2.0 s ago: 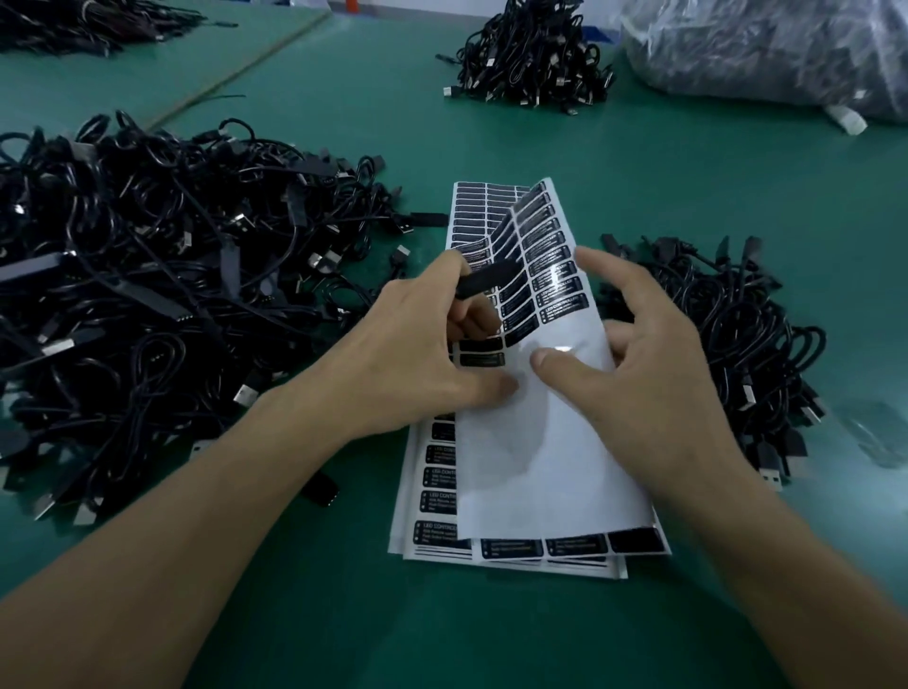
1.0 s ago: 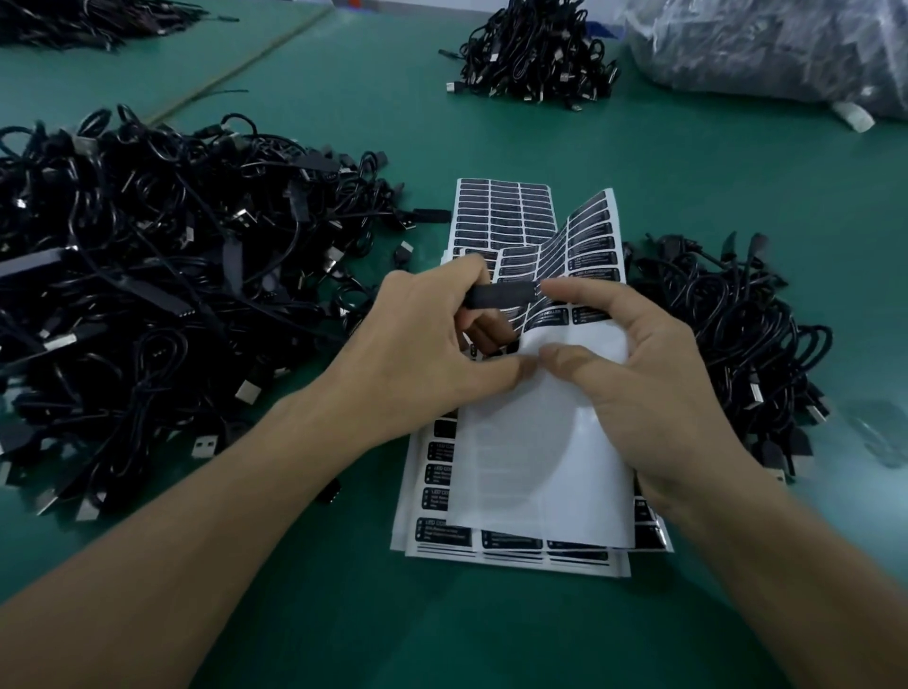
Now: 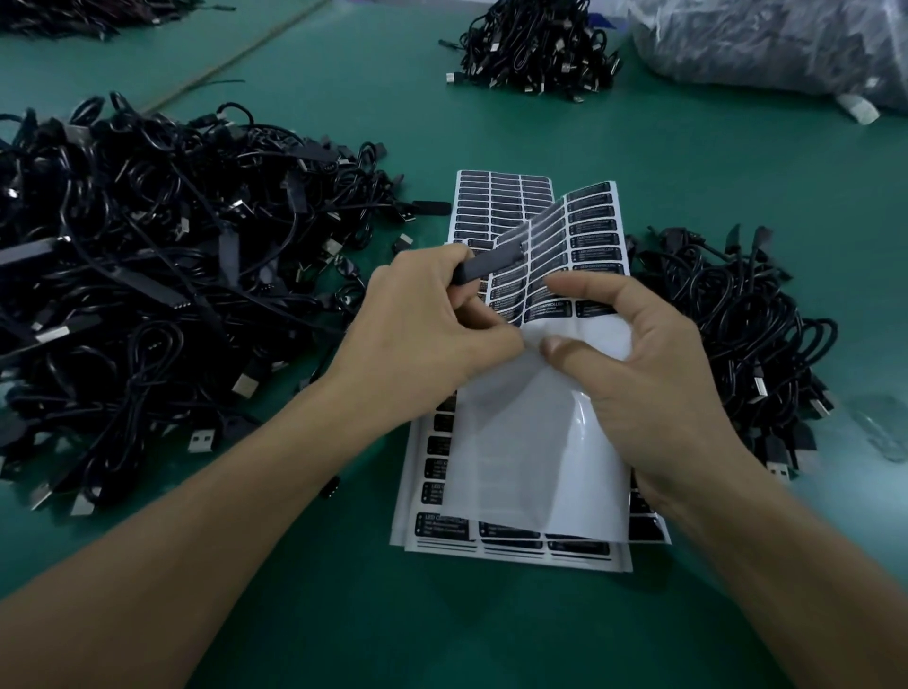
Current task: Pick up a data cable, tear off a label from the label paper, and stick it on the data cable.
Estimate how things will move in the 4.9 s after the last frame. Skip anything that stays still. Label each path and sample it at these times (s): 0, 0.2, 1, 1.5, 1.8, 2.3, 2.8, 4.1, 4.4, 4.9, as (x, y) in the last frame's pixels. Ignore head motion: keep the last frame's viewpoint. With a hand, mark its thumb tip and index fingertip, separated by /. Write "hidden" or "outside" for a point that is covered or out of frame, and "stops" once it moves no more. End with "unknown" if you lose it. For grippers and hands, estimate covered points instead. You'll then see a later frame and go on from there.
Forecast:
white sheet of black labels: (536, 362) (535, 355) (540, 335) (543, 328) (544, 328) (537, 327) (531, 388) stops
black USB data cable: (485, 264) (476, 253) (468, 248) (472, 250) (468, 249) (431, 225) (447, 234) (555, 275) (545, 298) (539, 302)
small black label sticker: hidden (515, 332) hidden hidden hidden (488, 303) (528, 323) (576, 253) (561, 261) (551, 278)
small black label sticker: (548, 310) (548, 305) (550, 302) (547, 302) (549, 303) (547, 302) (515, 341) hidden hidden hidden
left hand: (500, 336)/(447, 318) (500, 331)/(439, 301) (515, 337)/(445, 295) (526, 336)/(450, 300) (511, 335)/(445, 291) (484, 300)/(419, 273) (499, 300)/(438, 281) (549, 297)/(563, 281) (566, 338)/(563, 288) (562, 340)/(561, 281)
right hand: (535, 331)/(545, 283) (538, 336)/(548, 283) (532, 340)/(551, 291) (531, 339)/(548, 288) (532, 341)/(550, 288) (538, 343)/(549, 281) (489, 360)/(529, 316) (574, 280)/(570, 271) (565, 283)/(557, 273) (550, 293)/(546, 290)

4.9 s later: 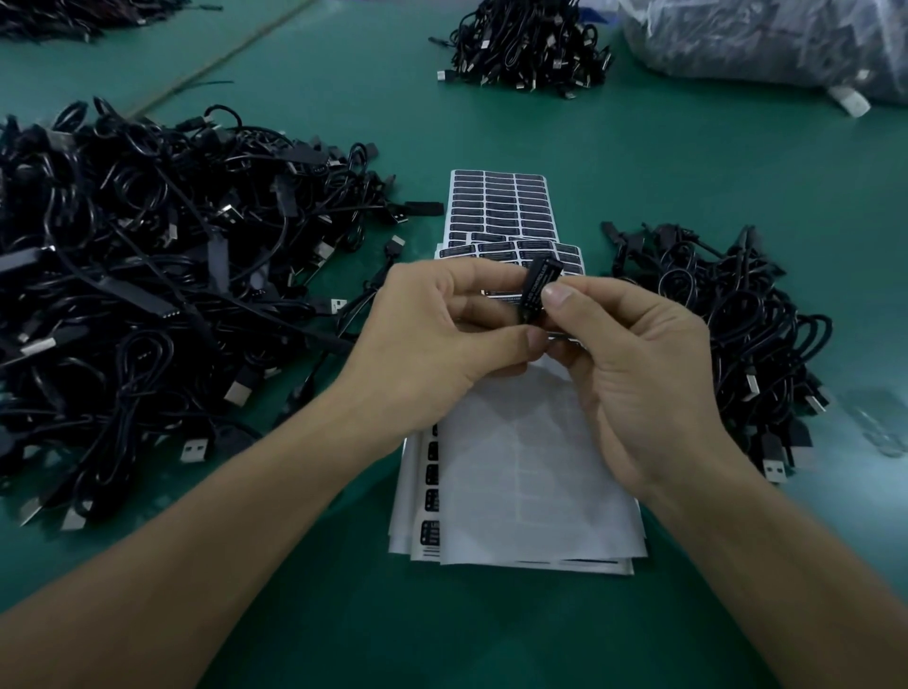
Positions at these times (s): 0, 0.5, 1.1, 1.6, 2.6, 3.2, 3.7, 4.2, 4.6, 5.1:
black USB data cable: (532, 304) (529, 307) (530, 297) (531, 297) (538, 298) (486, 324) (467, 360) (467, 362) (630, 269) hidden
small black label sticker: (543, 280) (540, 282) (541, 277) (543, 280) hidden (505, 240) (437, 218) (426, 219) hidden hidden
left hand: (555, 342)/(553, 282) (551, 344)/(532, 285) (531, 315)/(536, 291) (527, 320)/(538, 292) (548, 316)/(529, 326) (514, 250)/(491, 285) (431, 172)/(435, 199) (405, 169)/(408, 190) (340, 171)/(362, 201) (403, 280)/(365, 272)
right hand: (543, 295)/(539, 292) (541, 297)/(540, 294) (539, 293)/(540, 288) (534, 298)/(545, 296) (551, 274)/(534, 289) (464, 356)/(467, 324) (436, 373)/(436, 370) (434, 374)/(437, 369) (617, 250)/(613, 269) (640, 265)/(658, 222)

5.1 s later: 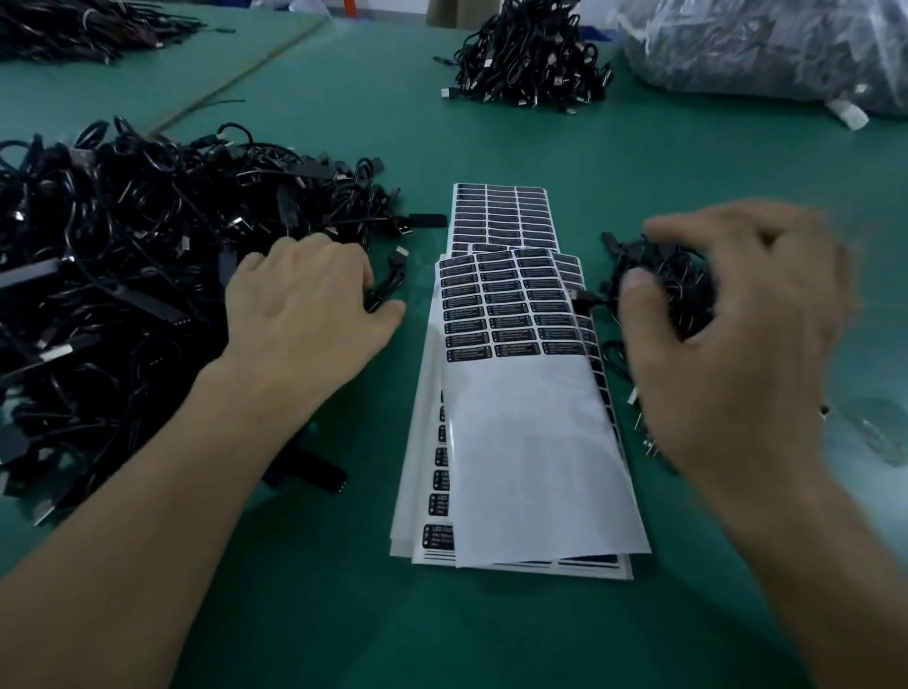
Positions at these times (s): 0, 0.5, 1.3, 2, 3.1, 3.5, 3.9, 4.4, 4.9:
white sheet of black labels: (522, 389) (522, 389) (522, 389) (522, 389) (516, 421) (520, 412) (513, 415) (521, 449) (521, 449)
black USB data cable: (377, 293) (403, 168) (415, 272) (523, 288) (507, 286) (511, 294) (511, 295) (457, 253) (480, 264)
small black label sticker: (562, 348) hidden hidden hidden (516, 347) (523, 344) (517, 348) (511, 353) (529, 321)
left hand: (406, 289)/(369, 281) (405, 171)/(411, 204) (376, 241)/(288, 156) (502, 284)/(490, 314) (537, 344)/(491, 323) (555, 337)/(487, 326) (514, 324)/(476, 327) (495, 317)/(443, 316) (521, 318)/(464, 322)
right hand: (637, 273)/(654, 232) (523, 339)/(519, 302) (541, 333)/(524, 308) (531, 339)/(551, 279) (543, 339)/(560, 318) (545, 332)/(579, 325) (539, 337)/(579, 330) (525, 353)/(556, 343) (524, 343)/(524, 356)

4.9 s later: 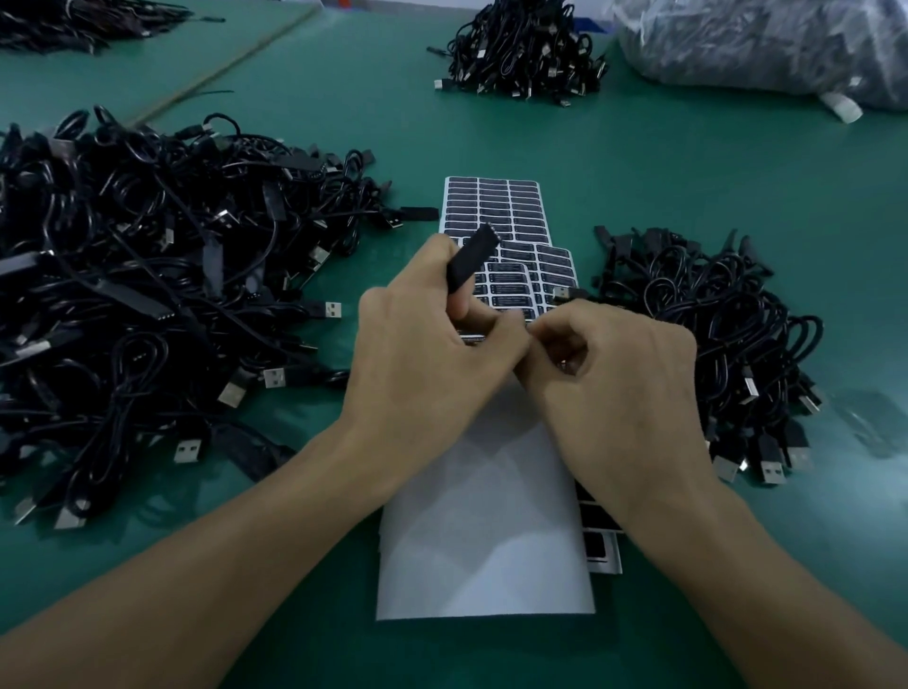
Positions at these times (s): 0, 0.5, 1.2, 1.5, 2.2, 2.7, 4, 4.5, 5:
black USB data cable: (470, 257) (504, 256) (528, 292) (528, 295) (528, 299) (528, 294) (536, 292) (506, 250) (493, 246)
small black label sticker: (519, 315) (539, 279) (551, 275) (546, 275) (545, 281) (542, 280) hidden (517, 243) (355, 185)
left hand: (512, 312)/(453, 316) (480, 268)/(500, 304) (521, 308)/(559, 278) (520, 310)/(557, 280) (526, 308)/(557, 280) (530, 305)/(547, 293) (543, 299)/(543, 309) (512, 252)/(514, 242) (314, 123)/(348, 180)
right hand: (515, 337)/(515, 350) (536, 295)/(534, 294) (546, 288)/(542, 284) (545, 295)/(541, 290) (542, 295)/(538, 292) (538, 297)/(537, 296) (542, 278)/(537, 288) (484, 331)/(499, 260) (522, 284)/(507, 284)

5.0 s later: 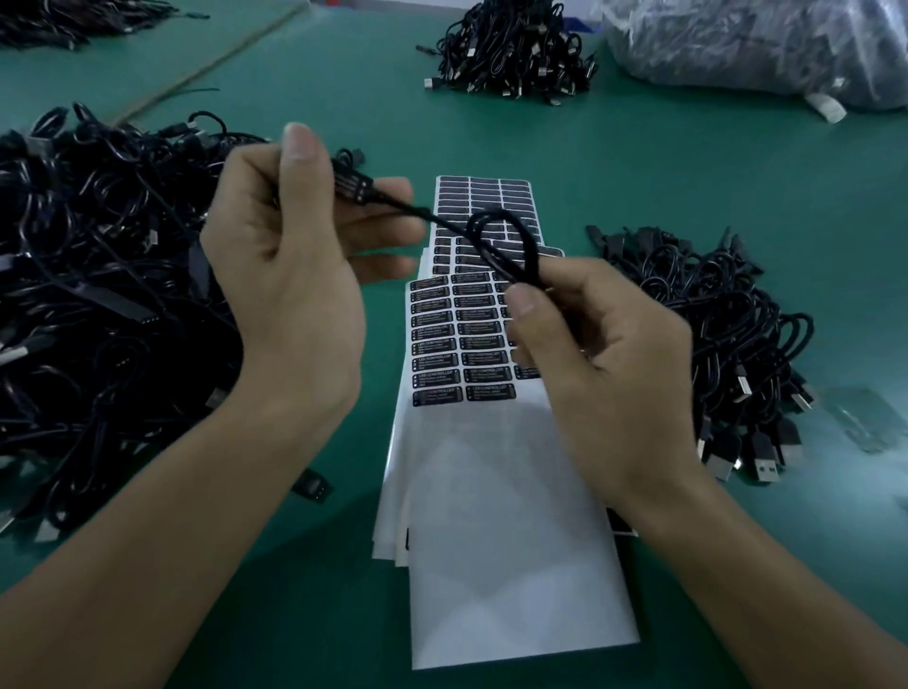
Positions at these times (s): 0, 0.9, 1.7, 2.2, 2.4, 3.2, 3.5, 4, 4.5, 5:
white sheet of black labels: (497, 440) (497, 440) (497, 440) (497, 440) (497, 440) (490, 417) (499, 391) (507, 382) (516, 387) (507, 387)
black USB data cable: (490, 244) (690, 304) stops
black USB data cable: hidden hidden (378, 196) (496, 282) (500, 319) (486, 275) (481, 272) (487, 289) (483, 286) (458, 274)
small black label sticker: (491, 392) (491, 392) (491, 392) (491, 392) (491, 392) (483, 379) (498, 345) stops
left hand: (305, 120)/(341, 178) (344, 273)/(308, 228) (348, 185)/(335, 200) (459, 242)/(454, 252) (507, 320)/(464, 315) (470, 282)/(466, 311) (471, 289)/(482, 294) (533, 344)/(478, 323) (513, 341)/(458, 331) (502, 336)/(441, 318)
right hand: (517, 283)/(503, 283) (501, 353)/(492, 347) (500, 358)/(481, 340) (540, 296)/(543, 275) (528, 316)/(523, 293) (503, 359)/(522, 275) (535, 324)/(539, 270) (531, 320)/(538, 316) (537, 325)/(531, 308) (543, 322)/(536, 311)

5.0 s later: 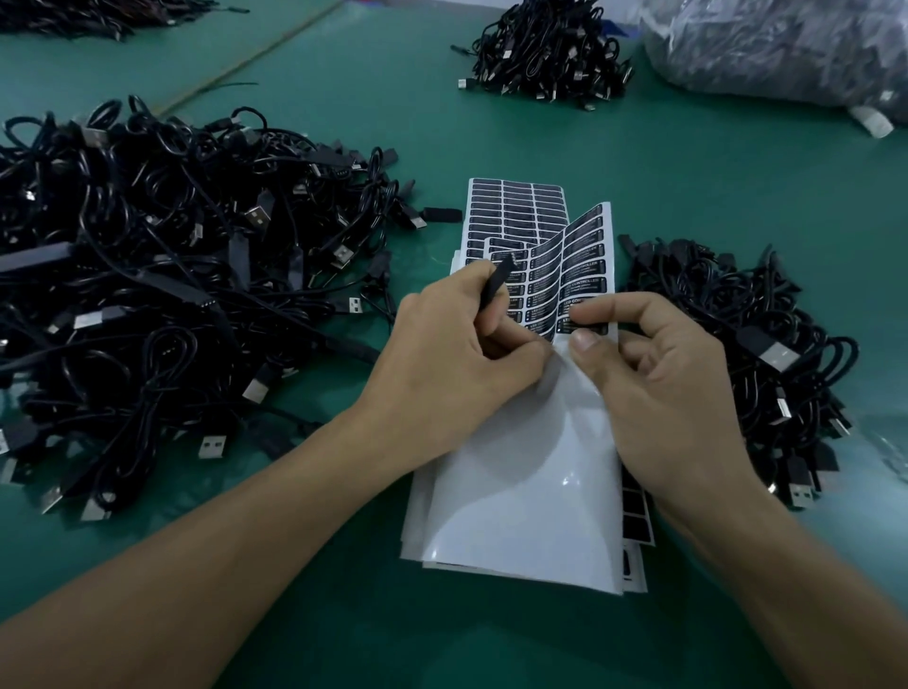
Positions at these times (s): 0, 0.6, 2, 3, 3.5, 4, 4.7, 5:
black USB data cable: (495, 281) (457, 258) (549, 283) (556, 313) stops
small black label sticker: (528, 350) (531, 344) (583, 281) (574, 294) stops
left hand: (534, 345)/(477, 324) (506, 326)/(457, 312) (543, 296)/(561, 314) (564, 335)/(579, 310) (568, 332)/(571, 311) (558, 333)/(569, 308) stops
right hand: (576, 332)/(571, 322) (554, 374)/(562, 321) (580, 301)/(579, 299) (576, 303)/(574, 300) (573, 307)/(569, 307) (568, 308)/(563, 308) (567, 305)/(564, 305) (569, 305)/(573, 305)

